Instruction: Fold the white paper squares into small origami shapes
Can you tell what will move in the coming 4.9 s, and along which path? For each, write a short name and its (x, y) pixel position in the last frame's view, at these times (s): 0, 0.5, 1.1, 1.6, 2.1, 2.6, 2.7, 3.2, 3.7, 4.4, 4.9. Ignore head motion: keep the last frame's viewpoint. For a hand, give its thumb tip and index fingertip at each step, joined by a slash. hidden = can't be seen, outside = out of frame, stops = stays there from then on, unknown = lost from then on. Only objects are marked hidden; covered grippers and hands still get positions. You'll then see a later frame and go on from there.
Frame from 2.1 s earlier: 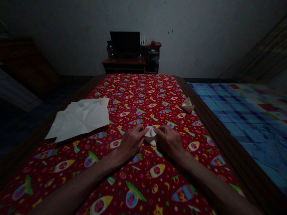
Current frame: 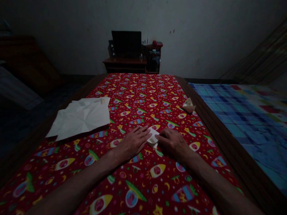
left hand: (146, 142)/(153, 137) (149, 143)/(152, 142) (148, 144)/(151, 144) (147, 140)/(147, 140) (145, 134)/(143, 137) (145, 134)/(144, 132) (148, 135)/(151, 132) (148, 152)/(158, 140) (144, 154)/(149, 137) (149, 135)/(143, 138) (149, 127)/(149, 135)
right hand: (160, 140)/(156, 137) (160, 138)/(155, 136) (159, 140)/(155, 138) (159, 137)/(159, 139) (159, 134)/(161, 137) (160, 134)/(160, 138) (160, 134)/(160, 137) (159, 138)/(155, 135) (162, 151)/(158, 136) (160, 142)/(157, 141) (152, 134)/(153, 139)

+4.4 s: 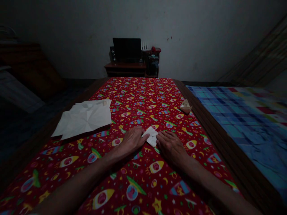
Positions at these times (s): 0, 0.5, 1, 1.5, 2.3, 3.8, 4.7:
small white folded origami paper: (151, 136) (148, 132) (150, 136) (148, 135) (147, 135) (146, 132) (146, 134)
left hand: (148, 134)/(143, 137) (148, 126)/(148, 134) (147, 131)/(148, 133) (147, 143)/(150, 143) (144, 144)/(146, 139) (142, 134)/(140, 136) (141, 140)/(138, 141)
right hand: (159, 141)/(156, 140) (151, 133)/(152, 137) (156, 129)/(154, 129) (155, 135)/(151, 133) (155, 144)/(150, 135) (154, 133)/(155, 136) (153, 132)/(156, 135)

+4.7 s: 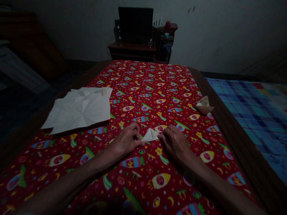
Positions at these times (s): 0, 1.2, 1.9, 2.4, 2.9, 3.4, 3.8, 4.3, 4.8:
small white folded origami paper: (151, 136) (152, 134) (152, 135) (150, 136) (151, 135) (148, 133) (153, 127) stops
left hand: (145, 143)/(140, 143) (155, 160)/(157, 139) (149, 160)/(153, 141) (139, 155)/(144, 141) (142, 148)/(148, 138) (145, 142)/(145, 137) (154, 132)/(153, 134) (156, 130)/(154, 126) (157, 128)/(155, 121)
right hand: (160, 135)/(162, 138) (160, 134)/(162, 136) (162, 156)/(158, 139) (162, 153)/(157, 139) (160, 144)/(156, 142) (155, 138)/(154, 137) (156, 136)/(154, 136) (157, 133)/(154, 131) (157, 133)/(153, 131)

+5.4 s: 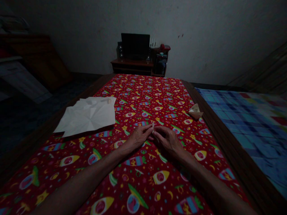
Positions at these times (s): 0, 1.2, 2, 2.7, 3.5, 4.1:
small white folded origami paper: (152, 130) (152, 131) (151, 131) (153, 131) (153, 136) (153, 136)
left hand: (154, 128)/(157, 127) (154, 130)/(154, 135) (150, 131)/(154, 133) (149, 131)/(155, 117) (146, 135)/(154, 130) (146, 136)/(153, 133)
right hand: (155, 132)/(152, 129) (155, 135)/(151, 132) (155, 135)/(151, 132) (158, 133)/(158, 134) (158, 136)/(157, 136) (158, 138)/(157, 136)

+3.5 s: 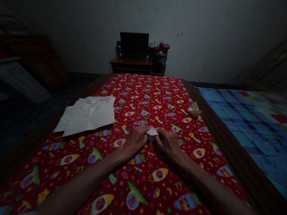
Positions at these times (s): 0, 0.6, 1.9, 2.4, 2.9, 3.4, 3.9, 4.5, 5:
small white folded origami paper: (152, 134) (152, 135) (151, 137) (151, 137) (152, 138) (152, 137) (152, 137) (151, 137) (154, 140)
left hand: (145, 134)/(153, 128) (145, 135)/(152, 131) (147, 138)/(151, 138) (144, 143)/(150, 138) (149, 152)/(155, 139) (148, 153)/(152, 139) (148, 156)/(154, 143) (146, 138)/(150, 134) (153, 135)/(152, 136)
right hand: (157, 135)/(156, 135) (157, 136)/(156, 134) (157, 141)/(155, 139) (158, 143)/(154, 139) (158, 142)/(153, 137) (161, 144)/(156, 136) (159, 147)/(152, 139) (157, 142)/(154, 138) (156, 137)/(156, 137)

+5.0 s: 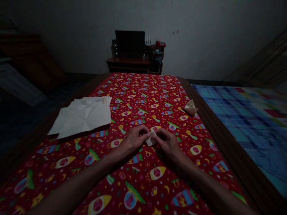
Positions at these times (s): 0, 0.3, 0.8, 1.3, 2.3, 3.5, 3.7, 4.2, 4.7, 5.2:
small white folded origami paper: (151, 139) (151, 140) (152, 142) (152, 143) stops
left hand: (151, 134)/(149, 135) (151, 134)/(151, 134) (150, 135)/(151, 136) (151, 137)/(150, 138) (151, 138)/(150, 139) (149, 138)/(149, 141) (148, 137)/(148, 140) (148, 139)/(150, 140) (152, 142)/(153, 141) (148, 138)/(149, 141)
right hand: (153, 135)/(153, 135) (153, 136)/(154, 137) (156, 135)/(157, 138) (155, 137)/(156, 140) (155, 140)/(155, 142) (156, 139)/(158, 143) (156, 138)/(158, 142) (157, 140)/(158, 142) (156, 142)/(156, 143) (159, 137)/(160, 140)

